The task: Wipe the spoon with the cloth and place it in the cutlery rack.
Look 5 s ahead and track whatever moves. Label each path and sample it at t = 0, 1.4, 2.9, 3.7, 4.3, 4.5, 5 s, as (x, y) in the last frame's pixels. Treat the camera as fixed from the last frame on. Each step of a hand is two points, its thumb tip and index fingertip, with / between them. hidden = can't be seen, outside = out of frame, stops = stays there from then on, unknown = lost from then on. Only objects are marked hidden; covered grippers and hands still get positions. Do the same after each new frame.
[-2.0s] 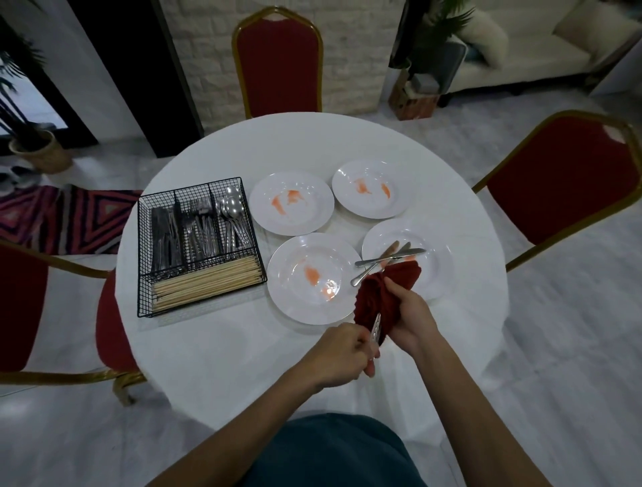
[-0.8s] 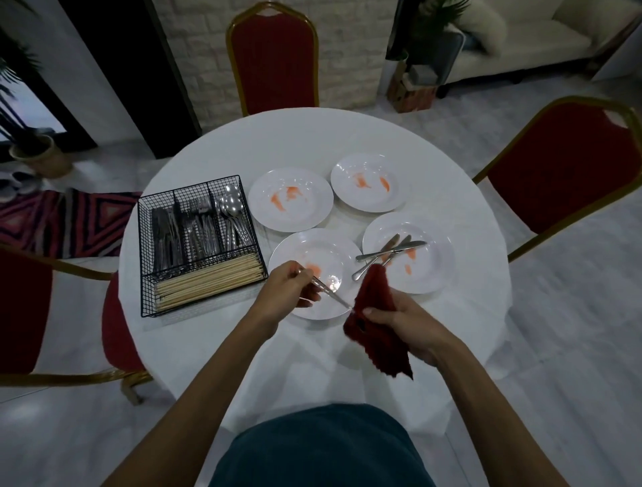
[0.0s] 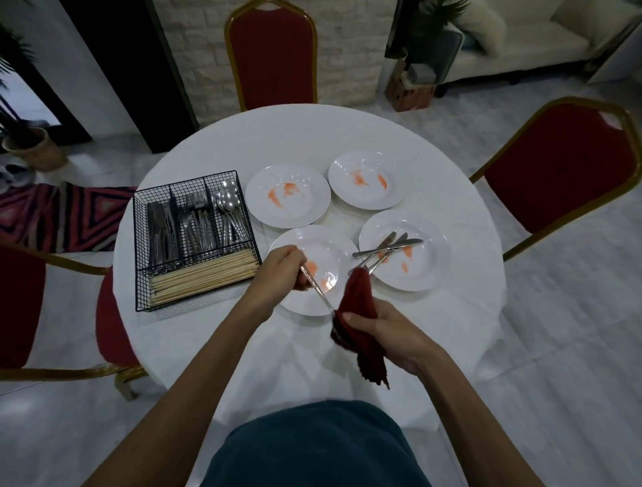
dark red cloth: (360, 323) (374, 303) (342, 323) (338, 329) (333, 310) (329, 310) (350, 309)
metal spoon: (318, 288) (324, 287) (335, 333) (304, 302) (289, 260) (283, 253) (225, 204)
left hand: (300, 259)/(304, 270) (294, 268)/(292, 287) (319, 288)/(320, 302) (279, 273)/(280, 286) (295, 275)/(297, 279) (290, 270)/(287, 270) (228, 218)/(229, 218)
right hand: (344, 318)/(338, 314) (355, 299)/(359, 293) (326, 311)/(323, 321) (322, 318)/(323, 321) (316, 295)/(315, 298) (313, 294)/(314, 296) (336, 292)/(336, 301)

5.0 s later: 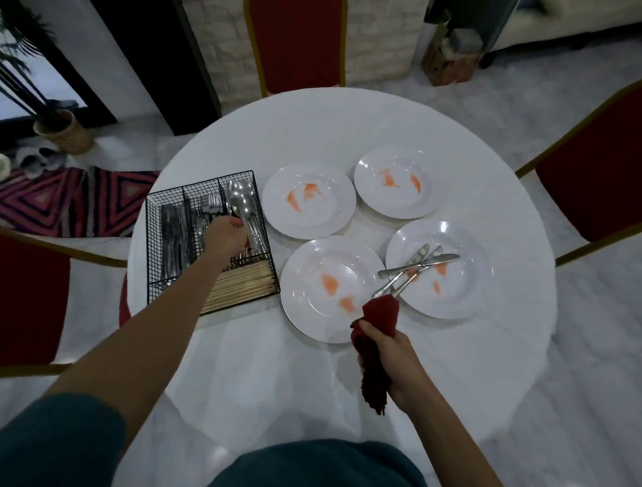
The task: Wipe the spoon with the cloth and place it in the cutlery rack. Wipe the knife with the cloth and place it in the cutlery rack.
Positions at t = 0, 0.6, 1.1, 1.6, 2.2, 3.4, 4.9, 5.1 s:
dark red cloth: (374, 346) (383, 345) (416, 367) (427, 358) (446, 328) (432, 330) (357, 373) (357, 374)
metal table knife: (419, 264) (419, 264) (417, 263) (419, 281) (426, 364) (400, 366) (357, 373) (334, 336)
left hand: (244, 227)/(246, 226) (286, 242)/(291, 237) (390, 270)/(376, 270) (390, 298)/(390, 302) (415, 378)/(418, 386) (379, 378)/(364, 395) (340, 338)/(338, 354) (327, 310)/(316, 328)
right hand: (359, 326)/(358, 334) (377, 317)/(366, 331) (431, 332)/(400, 347) (475, 338)/(426, 340) (462, 311)/(437, 314) (452, 314)/(427, 315) (346, 352)/(335, 360) (347, 352)/(336, 359)

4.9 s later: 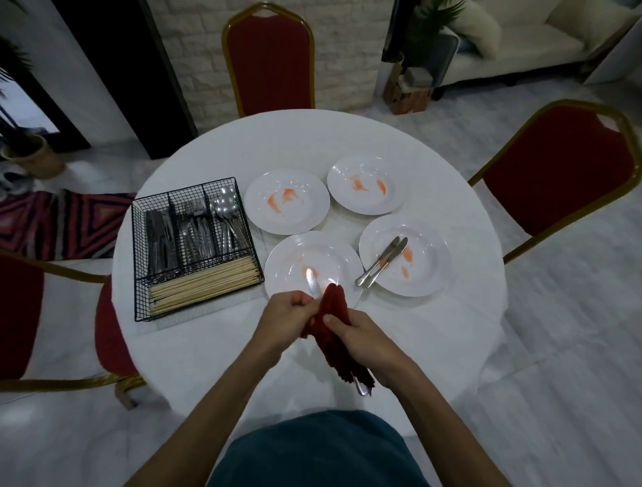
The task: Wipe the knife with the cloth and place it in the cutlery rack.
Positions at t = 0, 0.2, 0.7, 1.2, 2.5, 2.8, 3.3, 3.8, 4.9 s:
dark red cloth: (336, 331) (336, 332) (328, 320) (312, 303) (329, 298) (364, 307) (391, 325) (385, 315) (382, 288)
metal table knife: (336, 329) (314, 298) (296, 287) (281, 272) (149, 233) hidden hidden hidden hidden
metal table knife: (377, 261) (377, 261) (377, 261) (377, 261) (377, 261) (377, 261) (378, 260) (394, 289) (363, 316)
left hand: (320, 304)/(319, 317) (307, 280)/(298, 293) (307, 293)/(312, 300) (291, 279)/(296, 289) (221, 245)/(224, 239) (327, 275)/(333, 271) (361, 276)/(355, 278) (378, 312)/(380, 313) (373, 317)/(371, 331)
right hand: (326, 313)/(317, 324) (327, 312)/(317, 322) (314, 300)/(307, 310) (300, 287)/(295, 295) (322, 277)/(314, 285) (371, 283)/(356, 294) (403, 301)/(385, 312) (385, 293)/(369, 302) (388, 269)/(378, 276)

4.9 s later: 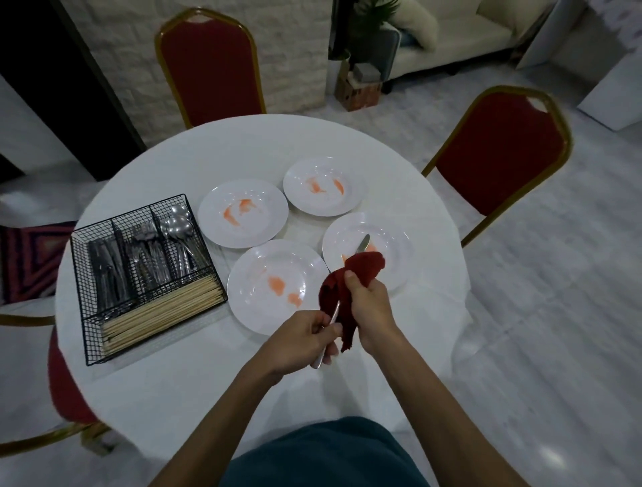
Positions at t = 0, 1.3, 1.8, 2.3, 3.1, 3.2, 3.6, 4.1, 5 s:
dark red cloth: (347, 291) (372, 283) (357, 292) (344, 295) (339, 285) (330, 287) (329, 298) (304, 345) (260, 320)
metal table knife: (332, 321) (331, 308) (331, 306) (320, 286) (326, 293) (324, 291) (326, 303) (263, 289) (207, 284)
left hand: (340, 322)/(340, 337) (318, 317)/(323, 330) (325, 314)/(321, 321) (306, 300)/(317, 319) (318, 296)/(324, 323) (322, 291)/(329, 321) (300, 272)/(310, 293) (257, 260)/(266, 267) (237, 301)/(243, 308)
right hand: (350, 271)/(342, 279) (377, 263)/(367, 273) (361, 271)/(351, 280) (353, 271)/(333, 282) (345, 264)/(331, 275) (331, 273)/(316, 284) (325, 280)/(315, 291) (288, 327)/(285, 338) (250, 308)/(250, 322)

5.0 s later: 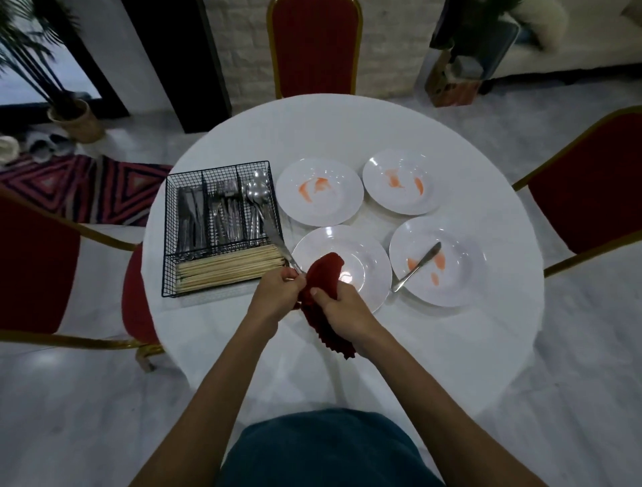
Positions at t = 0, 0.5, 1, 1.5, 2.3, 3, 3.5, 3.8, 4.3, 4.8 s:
dark red cloth: (323, 301) (326, 296) (334, 299) (352, 298) (426, 340) (429, 305) (433, 290) (438, 287) (411, 286) (458, 271)
metal table knife: (287, 255) (192, 221) (182, 210) (184, 214) hidden hidden hidden hidden hidden hidden
metal table knife: (417, 267) (417, 267) (417, 267) (417, 267) (417, 265) (423, 320) (421, 301) (416, 303) (408, 287) (418, 291)
left hand: (302, 277)/(307, 285) (218, 251)/(211, 241) (185, 239)/(186, 221) (307, 259)/(310, 252) (395, 289)/(390, 289) (412, 332)/(411, 346) (408, 308)/(395, 331) (398, 307)/(384, 328) (395, 294)/(383, 315) (389, 297)/(375, 319)
right hand: (316, 287)/(312, 300) (317, 279)/(315, 292) (326, 280)/(324, 290) (360, 269)/(342, 288) (432, 316)/(426, 324) (441, 287)/(426, 287) (443, 268)/(425, 271) (451, 269)/(435, 270) (419, 266)/(403, 266) (474, 254)/(453, 257)

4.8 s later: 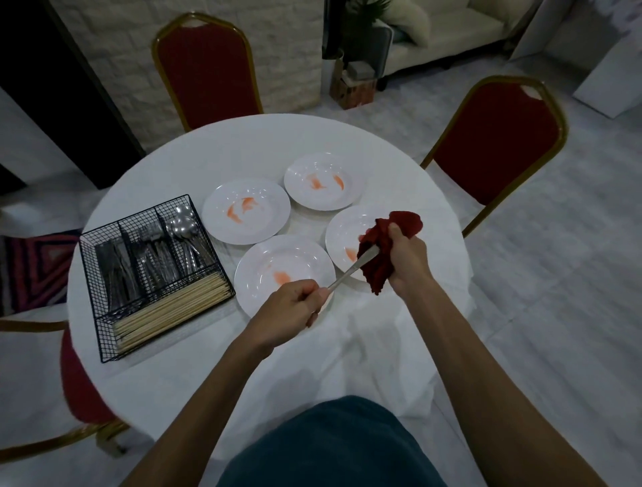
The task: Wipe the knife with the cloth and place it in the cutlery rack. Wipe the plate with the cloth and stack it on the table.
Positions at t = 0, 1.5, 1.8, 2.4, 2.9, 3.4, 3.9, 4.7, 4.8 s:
dark red cloth: (383, 247) (309, 313) (291, 314) (254, 312) (304, 305) (318, 305) (319, 308) (310, 263) (298, 279)
metal table knife: (347, 273) (279, 275) (238, 274) (159, 269) (102, 261) (107, 266) hidden hidden hidden
white plate with sauce stains: (285, 281) (285, 281) (285, 281) (285, 281) (285, 281) (285, 281) (283, 279) (325, 309) (319, 305)
left hand: (325, 286)/(318, 311) (281, 266)/(287, 281) (231, 262)/(242, 271) (184, 282)/(190, 285) (105, 281)/(116, 288) (159, 272)/(159, 268) (260, 310)/(261, 330) (251, 292)/(261, 280) (250, 286)/(268, 288)
right hand: (391, 228)/(376, 235) (295, 288)/(288, 302) (275, 292)/(271, 305) (237, 296)/(237, 309) (288, 288)/(286, 301) (306, 285)/(301, 297) (320, 272)/(310, 281) (310, 270)/(314, 264) (289, 288)/(288, 286)

